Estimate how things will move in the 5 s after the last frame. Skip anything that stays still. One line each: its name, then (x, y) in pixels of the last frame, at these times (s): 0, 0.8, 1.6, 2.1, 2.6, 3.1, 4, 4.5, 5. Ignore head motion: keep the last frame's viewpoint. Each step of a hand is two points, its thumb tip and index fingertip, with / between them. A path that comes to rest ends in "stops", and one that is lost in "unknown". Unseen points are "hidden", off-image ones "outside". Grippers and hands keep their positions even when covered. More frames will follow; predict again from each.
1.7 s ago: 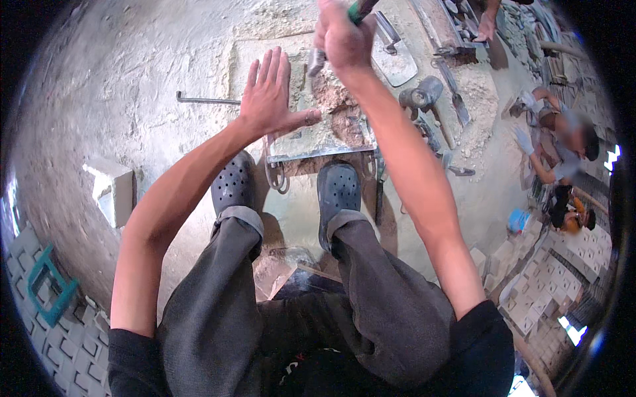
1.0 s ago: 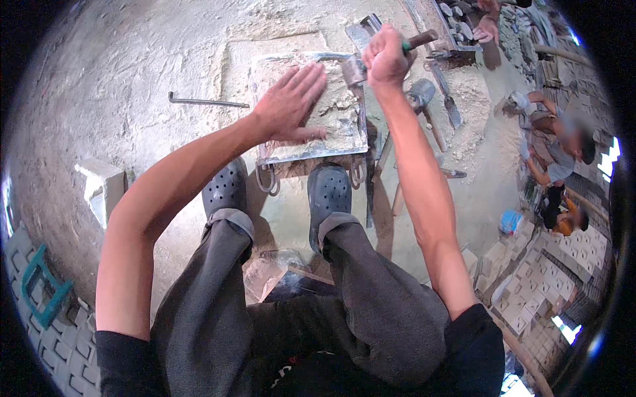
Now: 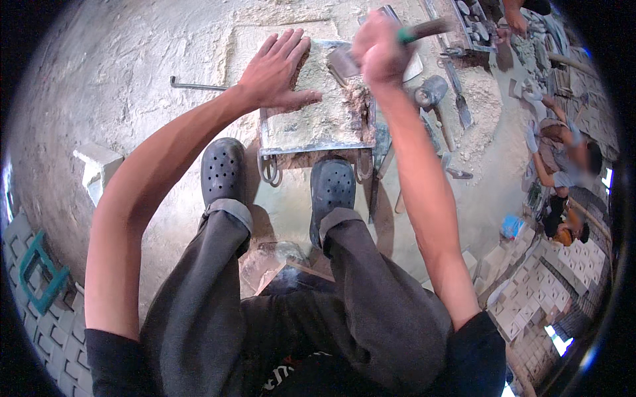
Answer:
hand tamper with green-taped wooden handle: (391, 44) (431, 84) (386, 63) (386, 42) (403, 69) (404, 67) (426, 95) (369, 91) (397, 61)
left hand: (316, 94)/(305, 36) (349, 113)/(342, 50) (334, 108)/(320, 35) (329, 123)/(307, 61) (335, 109)/(328, 47) (333, 89)/(340, 26) (362, 105)/(350, 53) (297, 95)/(290, 50) (332, 104)/(321, 55)
right hand: (365, 14)/(364, 42) (429, 50)/(423, 78) (369, 36)/(370, 65) (363, 24)/(365, 53) (386, 36)/(383, 62) (396, 38)/(394, 64) (424, 66)/(419, 92) (343, 76)/(350, 104) (381, 39)/(386, 66)

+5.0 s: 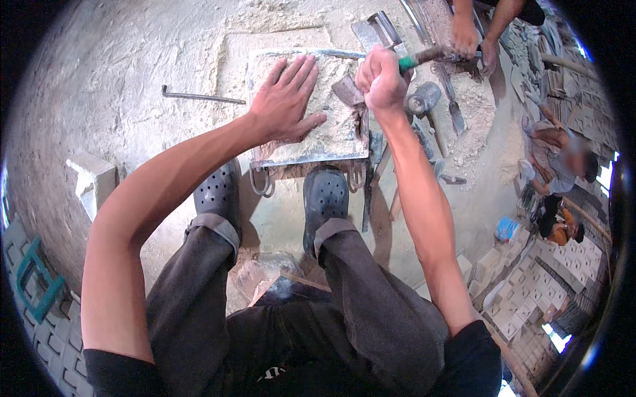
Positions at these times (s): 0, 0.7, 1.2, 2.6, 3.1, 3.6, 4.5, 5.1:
hand tamper with green-taped wooden handle: (392, 71) (413, 71) (442, 68) (397, 51) (418, 38) (425, 43) (394, 61) (408, 44)
left hand: (325, 115)/(314, 65) (350, 93)/(344, 55) (364, 101)/(350, 50) (344, 103)/(332, 55) (333, 109)/(319, 58) stops
right hand: (375, 49)/(380, 77) (409, 42)/(406, 69) (437, 32)/(433, 63) (390, 32)/(388, 51) (402, 12)/(400, 36) (405, 18)/(397, 41) (385, 37)/(371, 56) (405, 18)/(401, 50)

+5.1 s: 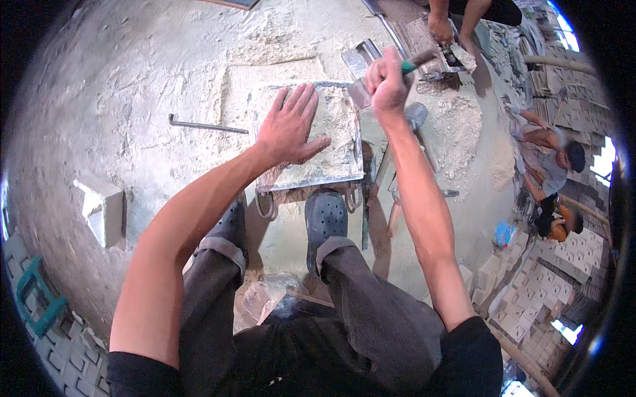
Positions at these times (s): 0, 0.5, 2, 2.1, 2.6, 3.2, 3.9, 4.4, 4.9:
hand tamper with green-taped wooden handle: (395, 73) (366, 64) (372, 61) (391, 65) (382, 63) (369, 58) (420, 96) (413, 82) (403, 101)
left hand: (329, 139)/(314, 91) (331, 135)/(311, 86) (330, 138)/(307, 78) (328, 140)/(306, 78) (326, 142)/(305, 78) (327, 141)/(306, 78) (346, 147)/(321, 91) (346, 164)/(334, 109) (336, 165)/(327, 104)
right hand: (390, 50)/(389, 79) (347, 51)/(353, 74) (363, 43)/(368, 68) (378, 38)/(380, 70) (370, 32)/(376, 65) (338, 43)/(344, 69) (408, 66)/(409, 97) (396, 57)/(395, 85) (386, 76)/(387, 103)

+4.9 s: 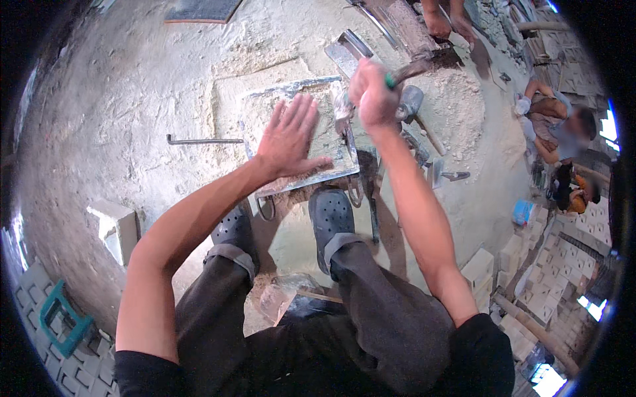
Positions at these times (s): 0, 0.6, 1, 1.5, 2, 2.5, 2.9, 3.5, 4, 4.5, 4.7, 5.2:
hand tamper with green-taped wooden handle: (383, 85) (355, 101) (326, 110) (362, 100) (382, 116) (403, 117) (378, 144) (406, 135) (378, 148) (342, 136) (364, 134) (323, 114)
left hand: (330, 161)/(312, 102) (315, 163)/(291, 104) (315, 165)/(293, 106) unknown
right hand: (360, 63)/(366, 90) (339, 89)/(348, 113) (308, 102)/(324, 118) (345, 86)/(353, 112) (368, 86)/(366, 114) (393, 93)/(397, 125) (357, 138)/(365, 156) (379, 121)/(382, 144) (358, 134)/(363, 152) (320, 131)/(333, 150) (324, 134)/(332, 151) (278, 112)/(295, 134)

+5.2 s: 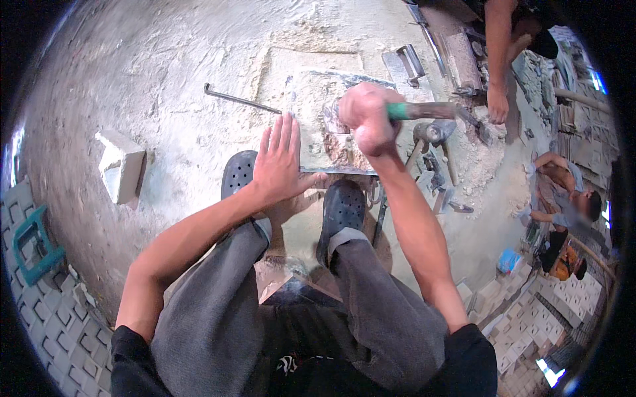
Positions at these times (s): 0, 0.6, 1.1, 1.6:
hand tamper with green-taped wooden handle: (392, 111) (394, 98) (383, 82) (393, 75)
left hand: (327, 175)/(297, 120) (337, 159)/(314, 105) (330, 151)/(305, 93) (331, 159)/(306, 98)
right hand: (354, 93)/(358, 119) (369, 75)/(373, 105) (353, 61)/(357, 97) (357, 59)/(361, 88)

